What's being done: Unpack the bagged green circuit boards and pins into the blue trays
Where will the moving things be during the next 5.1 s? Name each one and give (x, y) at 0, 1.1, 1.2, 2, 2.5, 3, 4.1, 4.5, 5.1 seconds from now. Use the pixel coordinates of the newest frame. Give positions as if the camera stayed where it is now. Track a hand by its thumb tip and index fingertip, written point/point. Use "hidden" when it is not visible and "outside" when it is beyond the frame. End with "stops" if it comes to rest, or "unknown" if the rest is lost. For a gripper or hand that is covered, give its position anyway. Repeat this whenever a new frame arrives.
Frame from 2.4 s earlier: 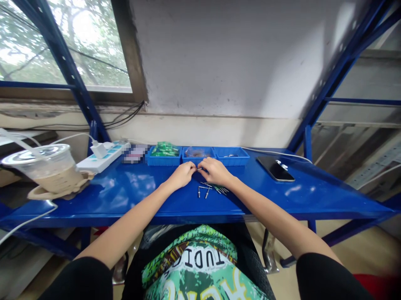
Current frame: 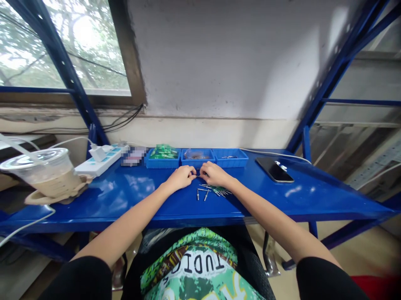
metal pin: (198, 176) (206, 156) (219, 148) hidden hidden hidden hidden hidden hidden
metal pin: hidden hidden hidden hidden hidden (202, 176) (224, 150) hidden hidden
left hand: (195, 176)/(196, 175) (196, 165)/(198, 168) (198, 169)/(199, 168) (194, 166)/(194, 168) (197, 165)/(198, 170) (196, 173)/(197, 176) (205, 177)/(206, 177) (197, 164)/(196, 170) (197, 164)/(198, 170)
right hand: (201, 175)/(202, 177) (210, 155)/(209, 158) (223, 147)/(222, 150) (201, 168)/(200, 169) (204, 161)/(203, 164) (218, 155)/(217, 155) (224, 150)/(225, 150) (201, 169)/(201, 164) (203, 164)/(203, 165)

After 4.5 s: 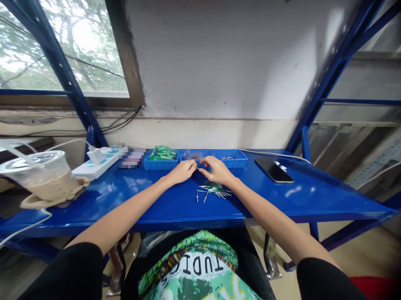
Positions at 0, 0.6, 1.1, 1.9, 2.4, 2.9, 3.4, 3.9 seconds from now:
metal pin: (197, 168) (199, 165) (223, 158) hidden hidden hidden hidden hidden
metal pin: hidden hidden hidden hidden hidden (203, 175) (199, 165) (204, 157)
left hand: (196, 166)/(195, 172) (197, 166)/(197, 171) (205, 179)/(204, 176) (194, 165)/(194, 169) (197, 162)/(197, 166) (198, 173)/(199, 176) (196, 162)/(196, 167) (200, 163)/(201, 168)
right hand: (200, 170)/(200, 165) (202, 166)/(203, 166) (225, 149)/(227, 148) (203, 165)/(203, 166) (204, 163)/(203, 162) (217, 155)/(220, 152) (202, 165)/(203, 167) (209, 156)/(208, 158)

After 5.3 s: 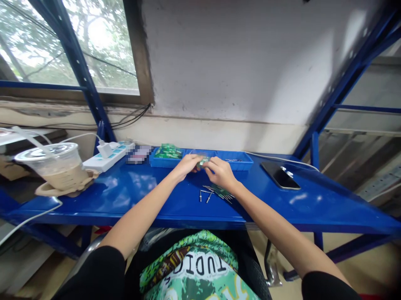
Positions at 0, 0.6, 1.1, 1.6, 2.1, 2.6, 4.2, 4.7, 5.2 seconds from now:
bunch of green circuit boards: (202, 163) (202, 156) (152, 140) hidden hidden hidden hidden hidden hidden
bunch of green circuit boards: (221, 193) (221, 193) (221, 193) (221, 193) (216, 189) (193, 161) (156, 142) hidden hidden
left hand: (203, 155)/(204, 162) (201, 153)/(204, 157) (149, 139)/(148, 139) unknown
right hand: (206, 167)/(203, 168) (209, 163)/(201, 155) (204, 167)/(201, 163) (208, 173)/(205, 169) (218, 190)/(211, 185) (196, 166)/(190, 163) (203, 163)/(200, 161) (202, 163)/(201, 161) (200, 166)/(198, 165)

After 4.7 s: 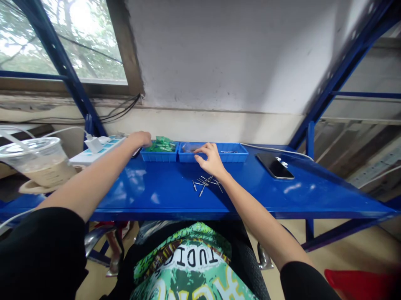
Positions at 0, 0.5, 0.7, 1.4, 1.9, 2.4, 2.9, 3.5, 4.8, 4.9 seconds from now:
pile of metal pins: (206, 183) (206, 183) (206, 183) (206, 180) (194, 172) (190, 178) stops
metal pin: hidden hidden hidden hidden hidden hidden (181, 170) (193, 157) hidden hidden
left hand: (152, 147)/(149, 144) (153, 148)/(151, 144) (165, 137)/(168, 129) (202, 199)/(202, 170) (198, 186)/(200, 161) (184, 179)/(191, 167) (178, 169)/(178, 171) (192, 158)/(191, 160) (189, 162)/(188, 164) (190, 162)/(189, 164)
right hand: (196, 156)/(194, 154) (193, 158)/(192, 158) (193, 158)/(192, 158) (215, 199)/(211, 166) (188, 176)/(188, 173) (190, 168)/(189, 170) (189, 170)/(190, 168) (196, 161)/(195, 162) stops

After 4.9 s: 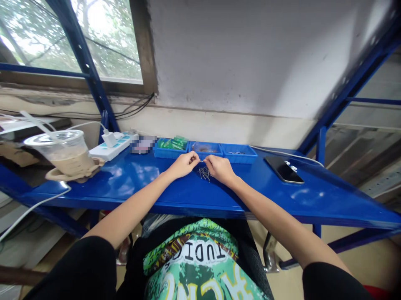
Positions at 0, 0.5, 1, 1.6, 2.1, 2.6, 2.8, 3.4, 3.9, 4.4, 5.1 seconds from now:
metal pin: hidden hidden hidden (203, 160) (212, 151) hidden hidden hidden hidden hidden hidden
metal pin: hidden hidden hidden hidden hidden (195, 172) (194, 174) (194, 173) (194, 169) (196, 164) hidden
left hand: (200, 160)/(198, 162) (200, 159)/(200, 163) (199, 167)/(198, 169) (200, 159)/(199, 164) (201, 161)/(199, 166) (191, 171)/(190, 173) (192, 173)/(192, 172) (191, 171)/(190, 173) (192, 165)/(189, 172) (193, 164)/(193, 170) (190, 165)/(192, 167)
right hand: (205, 160)/(205, 162) (209, 156)/(209, 156) (220, 150)/(222, 147) (206, 160)/(205, 161) (215, 151)/(214, 154) (209, 156)/(212, 157) (197, 176)/(198, 170) (198, 175)/(200, 175) (198, 172)/(198, 171) (200, 166)/(199, 165) (207, 161)/(207, 155)

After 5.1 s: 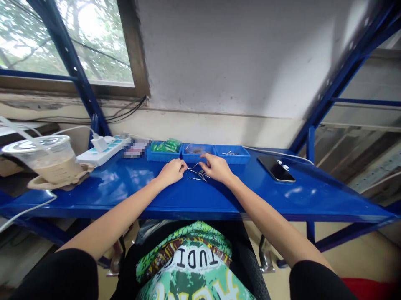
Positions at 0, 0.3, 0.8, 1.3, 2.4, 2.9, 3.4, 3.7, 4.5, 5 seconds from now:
left hand: (184, 168)/(186, 171) (191, 163)/(192, 166) (189, 161)/(189, 166) (191, 172)/(190, 174) (191, 161)/(190, 171) (189, 166)/(190, 169) (194, 163)/(194, 164) (192, 160)/(192, 164) (192, 166)/(193, 169) (193, 163)/(194, 162)
right hand: (201, 163)/(200, 158) (197, 167)/(197, 166) (196, 166)/(196, 165) (220, 151)/(223, 145) (198, 164)/(197, 165) (219, 151)/(219, 148) (200, 163)/(199, 163) (198, 164)/(198, 161) (200, 165)/(201, 162) (201, 164)/(200, 164)

